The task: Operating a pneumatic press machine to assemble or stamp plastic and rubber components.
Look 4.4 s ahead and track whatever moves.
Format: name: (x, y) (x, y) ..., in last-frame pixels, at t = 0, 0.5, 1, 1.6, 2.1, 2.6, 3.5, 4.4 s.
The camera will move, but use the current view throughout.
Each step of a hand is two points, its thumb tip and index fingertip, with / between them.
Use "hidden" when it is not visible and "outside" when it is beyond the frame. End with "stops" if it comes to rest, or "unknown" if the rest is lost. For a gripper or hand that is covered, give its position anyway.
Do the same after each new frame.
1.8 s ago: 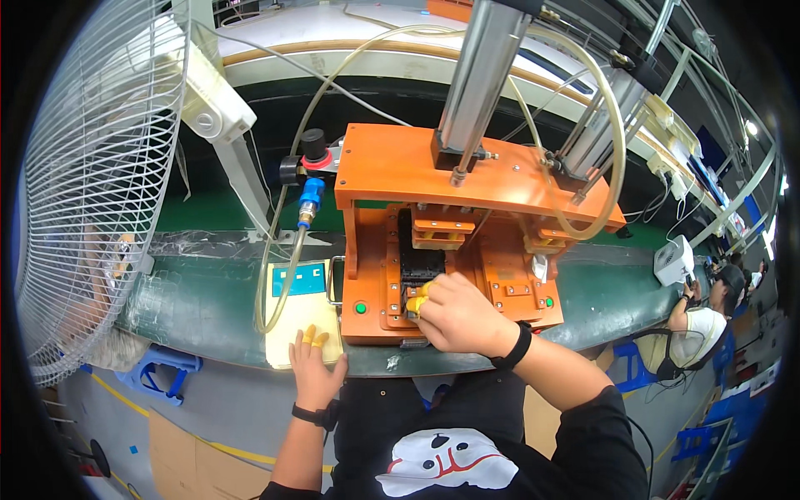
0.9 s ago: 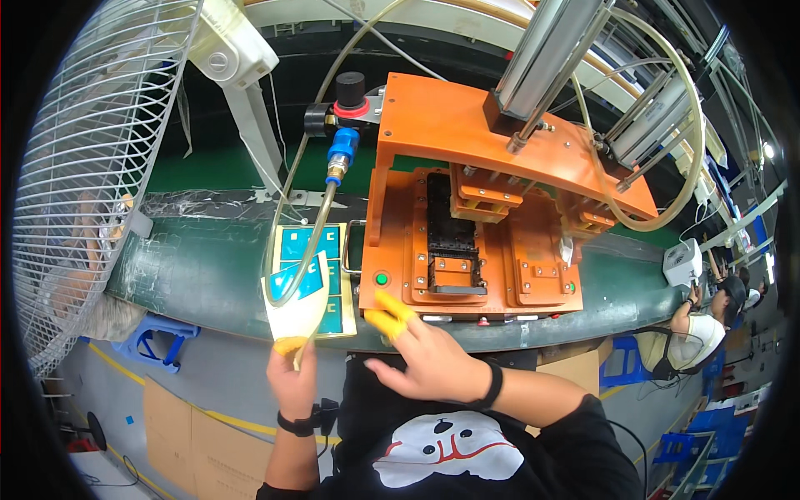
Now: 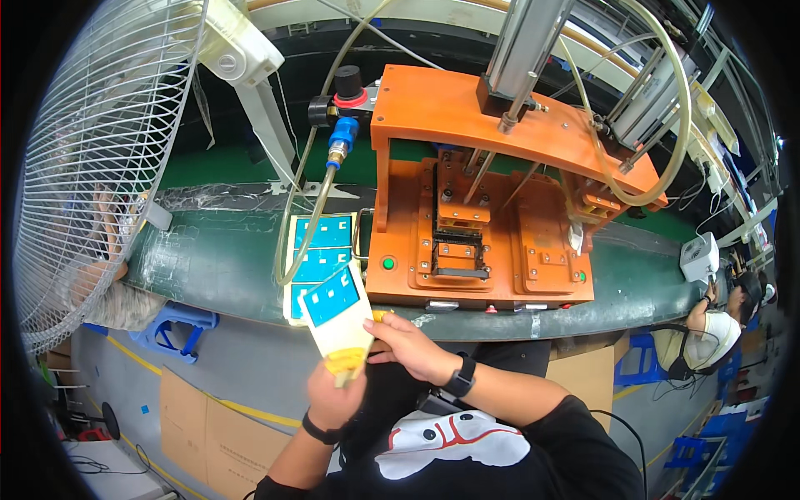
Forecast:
black plastic phone frame: (459, 240) (459, 240) (459, 240) (459, 240) (459, 240) (472, 222) (622, 246) hidden
yellow backing sheet: (340, 319) (382, 330) (550, 371) (502, 435) hidden hidden hidden hidden
blue adhesive film: (331, 297) (374, 325) (402, 314) (471, 359) (447, 359) (423, 345) (441, 228) (441, 228)
left hand: (357, 368)/(356, 357) (374, 358)/(370, 339) (360, 297)/(375, 283) (452, 345)/(453, 334) (428, 342)/(431, 333) (395, 315)/(399, 303) (397, 189)/(394, 177) (392, 245)/(395, 230)
right hand: (363, 329)/(357, 321) (386, 366)/(393, 364) (562, 384)/(554, 381) (511, 449)/(495, 452) (568, 378)/(570, 373) (474, 284)/(476, 269) (633, 278)/(626, 271) (603, 228)/(605, 224)

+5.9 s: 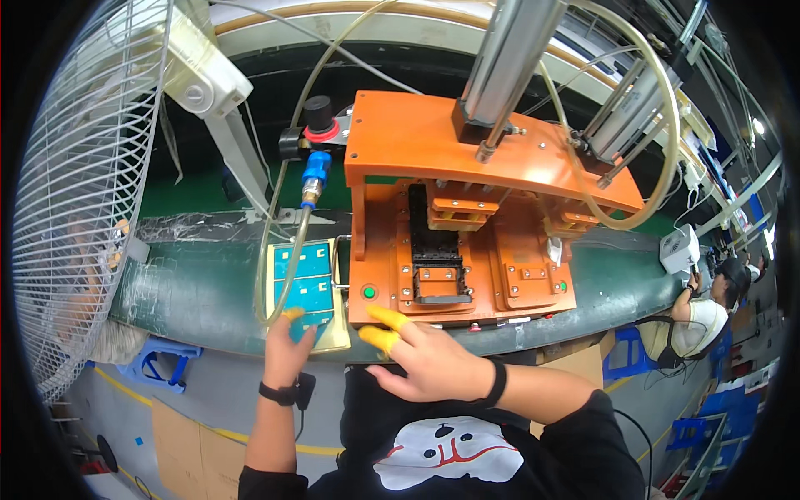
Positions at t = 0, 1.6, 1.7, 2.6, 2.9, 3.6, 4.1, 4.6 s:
black plastic phone frame: (435, 247) (494, 282) (520, 295) hidden hidden hidden hidden hidden
blue adhesive film: hidden (451, 282) (471, 297) hidden hidden hidden hidden hidden
blue adhesive film: (310, 326) (427, 242) stops
left hand: (312, 330)/(301, 315) (377, 292)/(383, 260) (382, 280)/(388, 249) unknown
right hand: (377, 370)/(372, 332) (529, 322)/(530, 309) (555, 329)/(555, 314) (560, 218)/(553, 221) (566, 272)/(563, 269) (555, 308)/(570, 296) (559, 306)/(572, 298) (562, 308)/(575, 299)

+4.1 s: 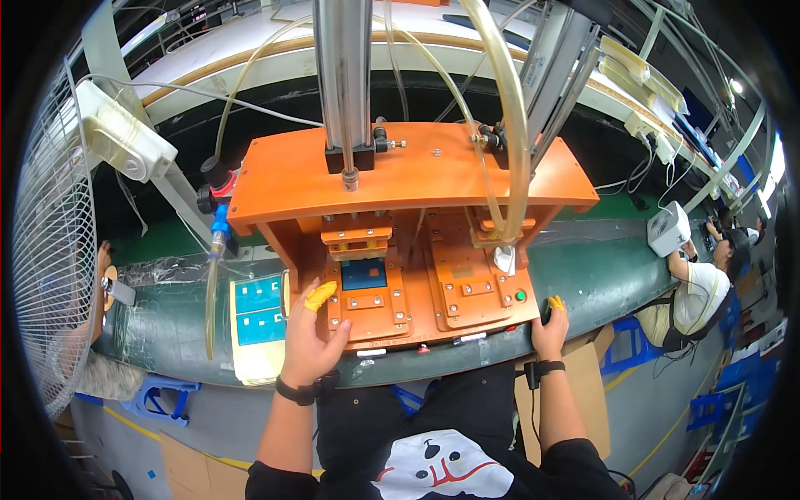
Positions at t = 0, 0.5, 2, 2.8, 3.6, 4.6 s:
black plastic phone frame: hidden hidden hidden (400, 344) (352, 278) (348, 290)
left hand: (342, 324)/(330, 290) (344, 328)/(331, 303) (303, 324)/(289, 294) (246, 325)/(251, 314) (300, 342)/(282, 324) (301, 353)/(285, 335)
right hand: (536, 312)/(550, 301) (539, 313)/(553, 302) (532, 212)/(531, 207) (455, 408)/(438, 401) (368, 340)/(368, 291) (310, 377)/(308, 332)

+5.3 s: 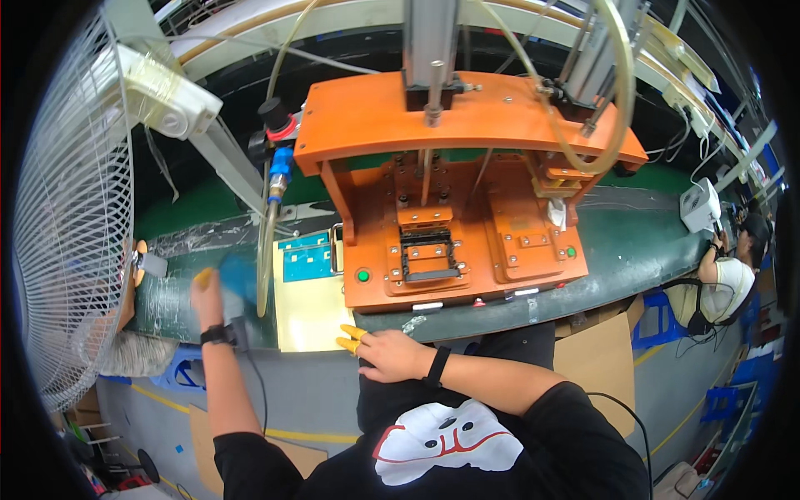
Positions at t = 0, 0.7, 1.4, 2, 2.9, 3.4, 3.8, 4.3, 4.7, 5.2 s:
black plastic phone frame: (428, 241) (440, 227) (633, 267) hidden hidden hidden hidden hidden hidden hidden
black plastic phone frame: hidden hidden hidden hidden (623, 219) (510, 290) (435, 227) (429, 223) (442, 226) (442, 226)
yellow backing sheet: (312, 292) (312, 292) (312, 292) (312, 292) (312, 292) (312, 292) (321, 289) (314, 279) (306, 278) (340, 338)
blue adhesive film: (241, 279) (413, 371) (430, 222) (430, 222) (430, 222) (430, 222) hidden hidden hidden hidden
blue adhesive film: (308, 262) (308, 262) (308, 262) (308, 262) (308, 262) (308, 262) (308, 262) (313, 257) (302, 255) (321, 318)
left hand: (213, 274)/(209, 272) (376, 367)/(388, 341) (398, 199)/(397, 186) (386, 200)/(377, 193) (391, 278)/(377, 252) (349, 331)/(333, 306) (346, 342)/(341, 327) (312, 315)/(313, 308) (304, 330)/(301, 321) (382, 389)/(377, 377)
right hand: (363, 370)/(357, 351) (448, 285)/(451, 268) (650, 318)/(644, 310) (574, 186)/(565, 190) (654, 217)/(648, 211) (558, 365)/(560, 350) (446, 281)/(444, 273) (429, 292)/(431, 240) (366, 341)/(359, 298) (363, 333)/(358, 329)

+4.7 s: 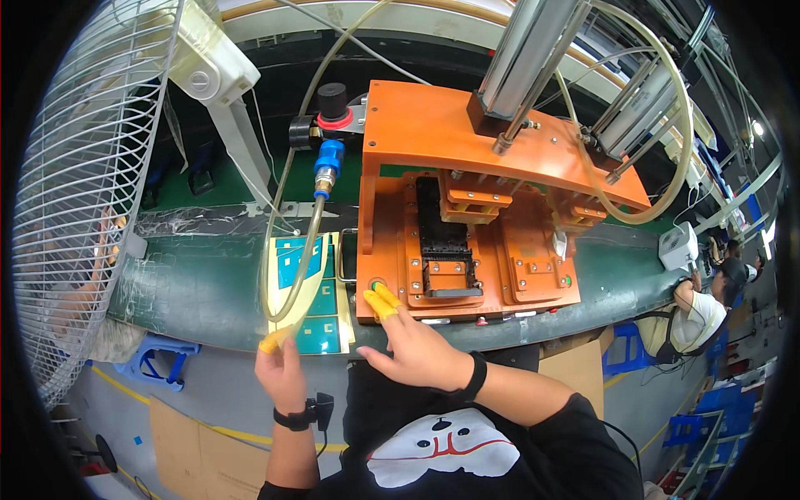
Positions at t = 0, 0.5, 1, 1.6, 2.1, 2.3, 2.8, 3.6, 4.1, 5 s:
black plastic phone frame: (444, 241) (444, 241) (444, 241) (444, 241) (444, 241) (444, 241) (444, 241) (597, 305) (584, 248) hidden
yellow backing sheet: (295, 285) (334, 354) (398, 357) (523, 429) (513, 434) hidden hidden hidden hidden hidden
blue adhesive film: hidden hidden hidden hidden hidden hidden hidden (581, 296) (576, 239) hidden
blue adhesive film: (299, 261) (320, 331) (374, 339) (470, 368) (485, 375) (470, 367) (471, 368) (440, 236) stops
left hand: (288, 341)/(285, 331) (375, 405)/(370, 394) (370, 374)/(370, 362) (421, 348)/(419, 336) (443, 349)/(440, 338) (424, 348)/(422, 337) (440, 359)/(440, 350) (402, 221)/(403, 207) (397, 200)/(391, 191) (419, 278)/(417, 237)
right hand: (365, 357)/(360, 312) (351, 347)/(344, 342) (397, 382)/(394, 373) (508, 448)/(502, 450) (508, 453)/(500, 453) (509, 454)/(503, 456) (522, 345)/(532, 318) (632, 334)/(626, 327) (600, 281)/(592, 276) (560, 302)/(569, 286)

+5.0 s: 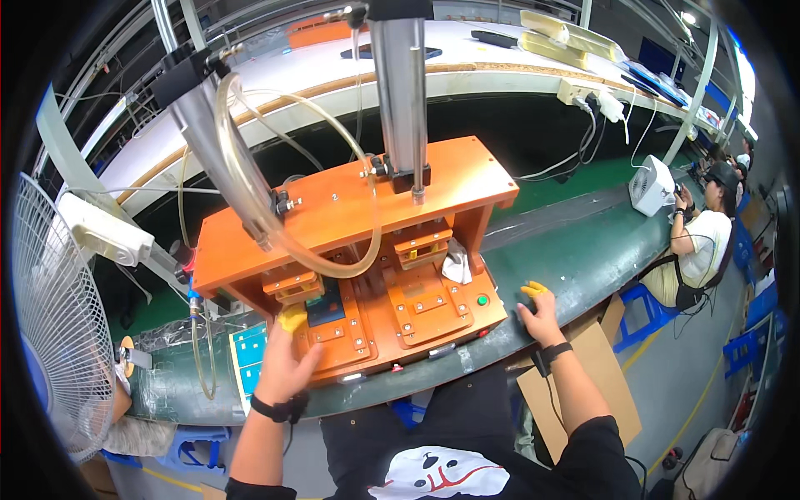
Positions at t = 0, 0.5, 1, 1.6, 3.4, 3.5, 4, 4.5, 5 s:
black plastic phone frame: hidden hidden hidden hidden hidden hidden hidden (438, 377) (320, 314)
left hand: (318, 346)/(305, 313) (318, 354)/(302, 328) (320, 357)/(302, 335) (319, 356)/(298, 333) (306, 365)/(289, 335) (305, 366)/(285, 336) (309, 365)/(287, 334) (306, 358)/(293, 331) (305, 408)/(287, 395)
right hand: (519, 310)/(524, 290) (513, 308)/(527, 291) (514, 308)/(527, 289) (514, 308)/(527, 291) (513, 243)/(515, 231) (507, 219)/(506, 206) (502, 214)/(503, 212) (511, 419)/(510, 405) (339, 361)/(327, 342)

